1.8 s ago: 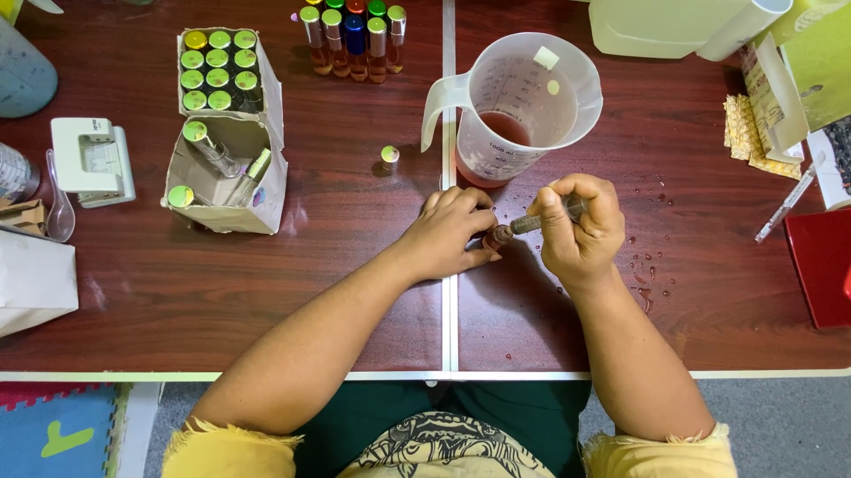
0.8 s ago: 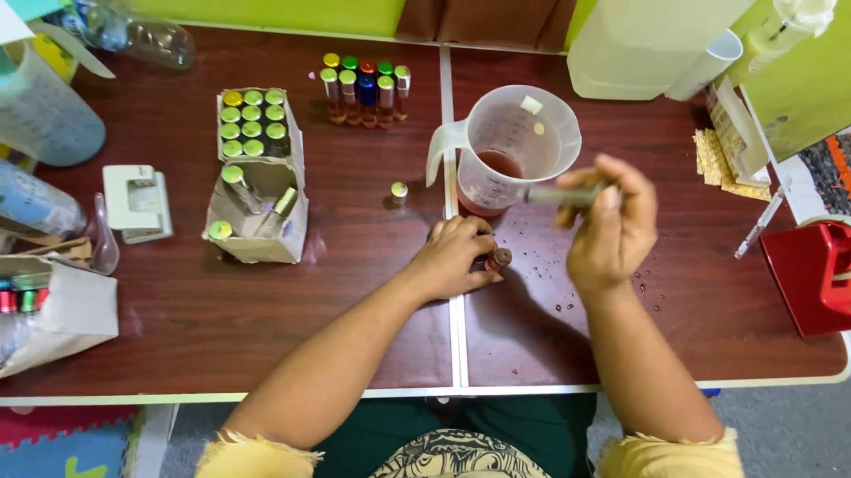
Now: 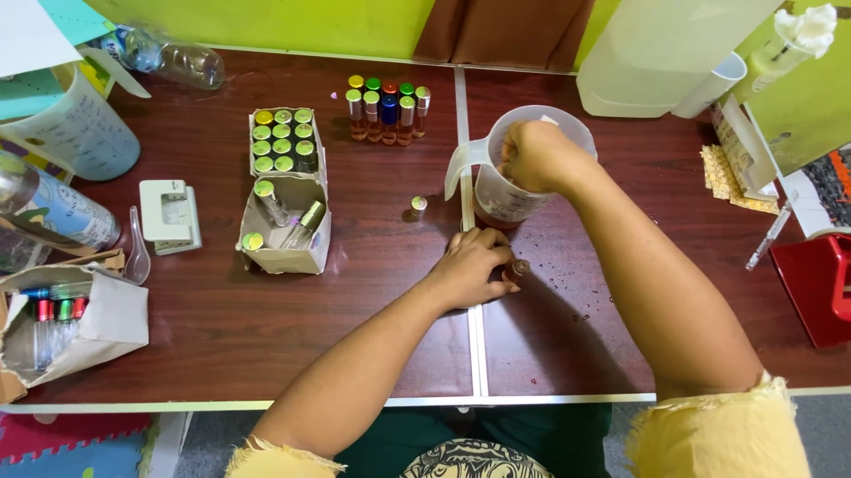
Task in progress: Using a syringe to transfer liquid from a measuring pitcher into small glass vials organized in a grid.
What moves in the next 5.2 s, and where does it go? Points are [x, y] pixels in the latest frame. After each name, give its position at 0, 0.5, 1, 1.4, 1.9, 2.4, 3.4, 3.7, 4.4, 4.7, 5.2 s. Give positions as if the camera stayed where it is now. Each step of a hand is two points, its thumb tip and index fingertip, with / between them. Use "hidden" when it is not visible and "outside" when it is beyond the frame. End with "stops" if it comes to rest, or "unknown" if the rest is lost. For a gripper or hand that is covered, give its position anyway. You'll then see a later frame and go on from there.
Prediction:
clear plastic syringe: [509, 157] [537, 161] [571, 219] [584, 249] [577, 254] [570, 253] stops
right hand: [505, 171]/[511, 165] [527, 156]/[526, 145] [612, 182]/[608, 188] [581, 223]/[610, 217] [581, 224]/[596, 237] [579, 223]/[588, 217] [578, 224]/[585, 224] stops

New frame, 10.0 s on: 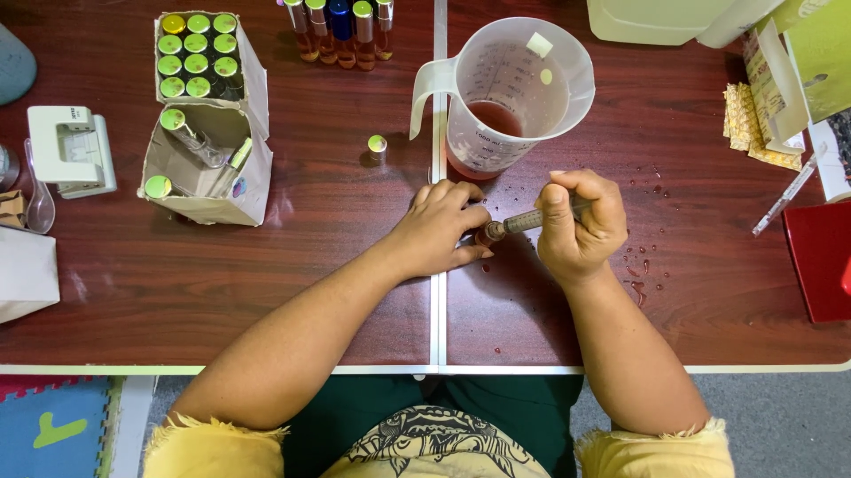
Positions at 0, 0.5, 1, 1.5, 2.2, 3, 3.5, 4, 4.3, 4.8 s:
clear plastic syringe: [543, 216] [565, 198] [562, 69] [483, 81] [497, 85] [573, 187] [541, 209] stops
right hand: [555, 185]/[557, 176] [621, 183]/[604, 149] [585, 64]/[614, 53] [480, 99]/[479, 87] [493, 77]/[500, 56] [557, 151]/[602, 164] [533, 174]/[544, 169] [533, 174]/[538, 171] stops

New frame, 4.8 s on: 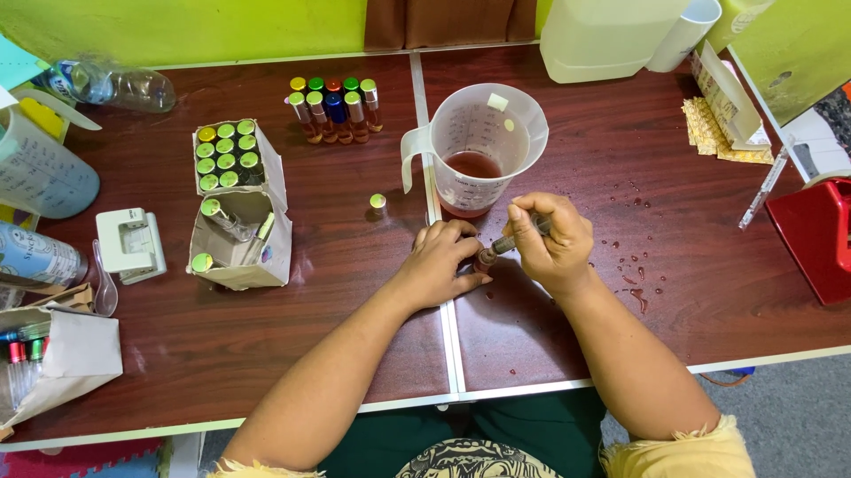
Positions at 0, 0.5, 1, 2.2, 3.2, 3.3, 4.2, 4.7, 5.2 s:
clear plastic syringe: [523, 235] [521, 236] [543, 218] [460, 136] [497, 106] [529, 117] [532, 238] stops
right hand: [512, 207]/[513, 204] [510, 205]/[509, 205] [575, 203]/[556, 176] [454, 156]/[461, 149] [494, 72]/[491, 65] [556, 66]/[546, 68] [506, 237]/[541, 210] [530, 224]/[550, 202] [525, 222]/[537, 219]

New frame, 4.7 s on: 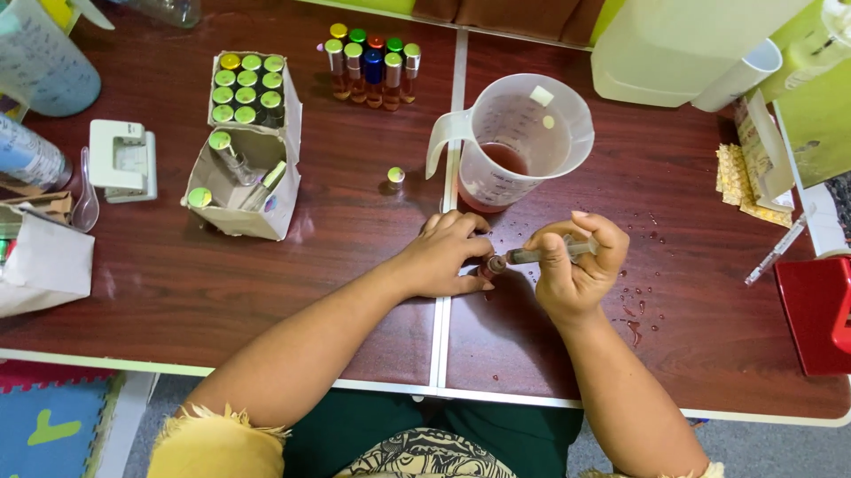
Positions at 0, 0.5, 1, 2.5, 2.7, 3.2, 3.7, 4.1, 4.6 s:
right hand: [549, 236]/[576, 218] [545, 233]/[559, 232] [546, 231]/[558, 237] stops

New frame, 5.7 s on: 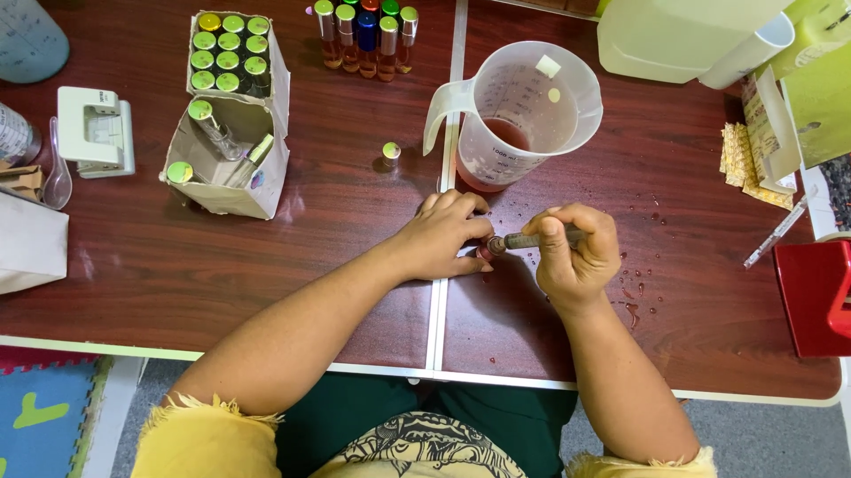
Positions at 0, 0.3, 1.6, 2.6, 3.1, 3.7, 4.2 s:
clear plastic syringe: [543, 239] [562, 223] [502, 96] [560, 203] [544, 222] stops
right hand: [547, 215]/[553, 215] [618, 222]/[593, 194] [487, 112]/[492, 103] [537, 173]/[583, 180] [535, 194]/[549, 182] [539, 192]/[550, 189] [540, 192]/[550, 190]

